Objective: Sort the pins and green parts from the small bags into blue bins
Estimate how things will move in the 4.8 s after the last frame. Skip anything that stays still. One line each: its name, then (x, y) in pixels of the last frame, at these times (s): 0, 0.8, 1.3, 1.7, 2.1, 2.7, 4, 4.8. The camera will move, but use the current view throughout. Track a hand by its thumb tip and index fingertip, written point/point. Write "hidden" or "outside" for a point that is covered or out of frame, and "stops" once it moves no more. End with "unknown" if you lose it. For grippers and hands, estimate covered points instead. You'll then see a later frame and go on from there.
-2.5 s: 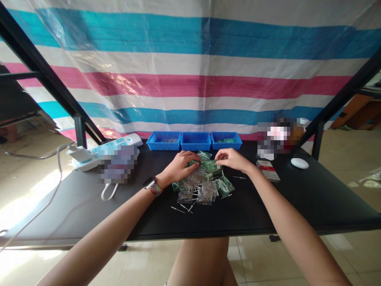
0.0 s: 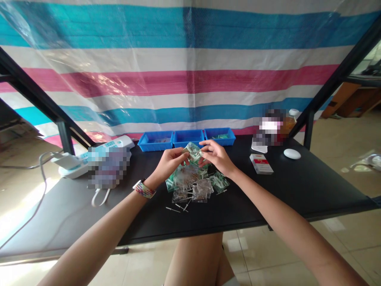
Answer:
small green parts bag: (193, 151) (222, 127) hidden hidden hidden hidden hidden hidden
small green parts bag: hidden (199, 154) (198, 154) (201, 154) (197, 150) (194, 153) (222, 132) hidden
left hand: (192, 153)/(189, 161) (192, 161)/(196, 158) (193, 163)/(198, 160) (193, 162)/(197, 161) (194, 155)/(193, 157) (192, 152)/(184, 166) (188, 160)/(191, 156) (191, 155)/(186, 145)
right hand: (200, 154)/(198, 146) (223, 132)/(225, 133) (205, 156)/(205, 157) (204, 154)/(204, 148) (202, 153)/(202, 145) (195, 156)/(200, 155) (224, 133)/(226, 133) (197, 156)/(197, 149)

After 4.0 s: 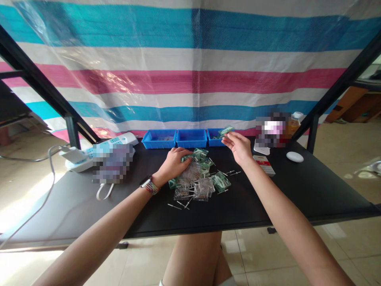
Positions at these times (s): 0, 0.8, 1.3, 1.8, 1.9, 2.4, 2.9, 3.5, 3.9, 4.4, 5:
small green parts bag: (201, 154) (195, 150) (197, 150) (196, 151) (197, 148) (197, 149) (226, 131) hidden hidden hidden hidden
left hand: (190, 158)/(194, 154) (194, 153)/(190, 143) (198, 154)/(189, 152) (195, 150)/(193, 161) (196, 152)/(194, 160) (196, 154)/(193, 161) (197, 163)/(199, 160) (198, 165)/(200, 164) (199, 165)/(201, 161) (193, 149)/(196, 154) (195, 152)/(194, 141)
right hand: (227, 133)/(229, 133) (200, 155)/(200, 147) (198, 156)/(203, 157) (204, 154)/(195, 152) (205, 153)/(196, 150) (199, 153)/(202, 154) (229, 134)/(229, 131) (201, 154)/(202, 154) (205, 155)/(204, 152) (203, 149)/(203, 150) (203, 155)/(200, 139)

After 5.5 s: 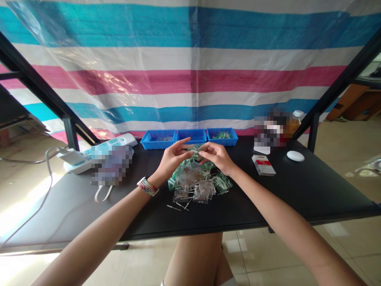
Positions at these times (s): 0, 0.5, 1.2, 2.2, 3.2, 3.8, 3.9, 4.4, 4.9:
small green parts bag: (195, 151) (237, 123) hidden hidden hidden hidden hidden hidden hidden
thin white pin: hidden hidden hidden (197, 154) (197, 155) (207, 139) (204, 136) (190, 135) hidden
left hand: (195, 154)/(193, 141) (192, 161)/(196, 157) (189, 159)/(195, 160) (194, 155)/(192, 157) (193, 154)/(191, 159) (211, 217)/(219, 204) (212, 218)/(221, 205) (210, 213)/(215, 195) (212, 204)/(212, 193)
right hand: (199, 153)/(199, 153) (237, 127)/(234, 124) (214, 159)/(211, 159) (199, 153)/(202, 154) (198, 155)/(203, 155) (210, 140)/(211, 142) (208, 138)/(208, 140) (194, 135)/(192, 137) (198, 157)/(198, 159)

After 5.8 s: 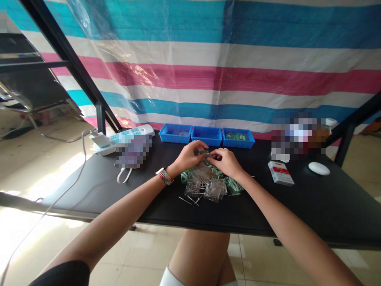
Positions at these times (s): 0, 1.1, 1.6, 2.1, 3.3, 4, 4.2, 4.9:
small green parts bag: (205, 154) (211, 147) (209, 146) (244, 128) hidden hidden hidden hidden
small clear parts bag: hidden (205, 155) (205, 155) (205, 155) (206, 153) (210, 147) (211, 145) (202, 141)
left hand: (205, 156)/(208, 150) (208, 143)/(200, 152) (212, 150)/(210, 150) (205, 158)/(208, 151) (205, 148)/(204, 151) (210, 150)/(206, 150) (206, 144)/(198, 157) (201, 142)/(203, 140)
right hand: (209, 160)/(209, 159) (216, 149)/(214, 151) (219, 146)/(216, 137) (247, 131)/(248, 130) (208, 158)/(207, 154) (209, 152)/(210, 152) (213, 150)/(213, 150) (223, 146)/(215, 140)

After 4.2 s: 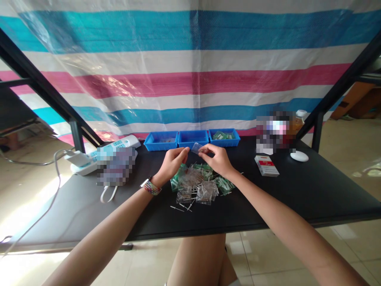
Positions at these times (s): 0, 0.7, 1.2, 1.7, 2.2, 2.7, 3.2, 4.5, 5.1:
small clear parts bag: (196, 148) (187, 146) (167, 136) hidden hidden hidden hidden hidden hidden
small green parts bag: (207, 167) (207, 167) (207, 167) (214, 160) (197, 154) (197, 151) (193, 155) hidden hidden
left hand: (190, 148)/(185, 162) (186, 146)/(188, 144) (166, 136)/(167, 136) (169, 141)/(171, 141) (198, 159)/(192, 162) (194, 151)/(184, 168) (194, 153)/(193, 158) (192, 166)/(196, 165) (192, 164)/(195, 164)
right hand: (199, 153)/(199, 153) (209, 148)/(200, 143) (213, 165)/(210, 161) (217, 159)/(220, 158) (199, 152)/(203, 148) (197, 154)/(201, 153) (201, 158)/(195, 157) (207, 151)/(201, 149) (201, 159)/(197, 161)

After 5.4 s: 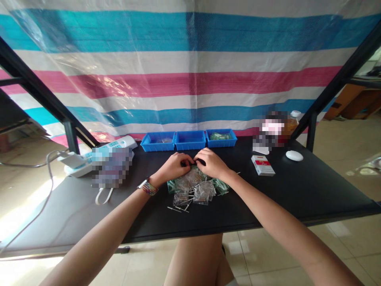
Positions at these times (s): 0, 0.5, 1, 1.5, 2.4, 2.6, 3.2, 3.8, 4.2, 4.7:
thin white pin: hidden hidden (193, 152) (192, 154) (195, 137) hidden hidden hidden hidden hidden
thin white pin: hidden hidden hidden hidden hidden hidden (201, 164) (194, 156) stops
left hand: (187, 167)/(194, 164) (184, 157)/(191, 154) (192, 154)/(189, 154) (191, 152)/(188, 159) (188, 153)/(187, 153) (189, 160)/(191, 160) (190, 161)/(192, 162) (193, 154)/(190, 161) stops
right hand: (197, 161)/(194, 163) (198, 158)/(194, 160) (196, 152)/(196, 154) (196, 154)/(197, 153) (199, 143)/(201, 143) (205, 145)/(201, 145) (204, 165)/(199, 166) (196, 159)/(199, 158) (196, 156)/(200, 155) (196, 156)/(199, 155)

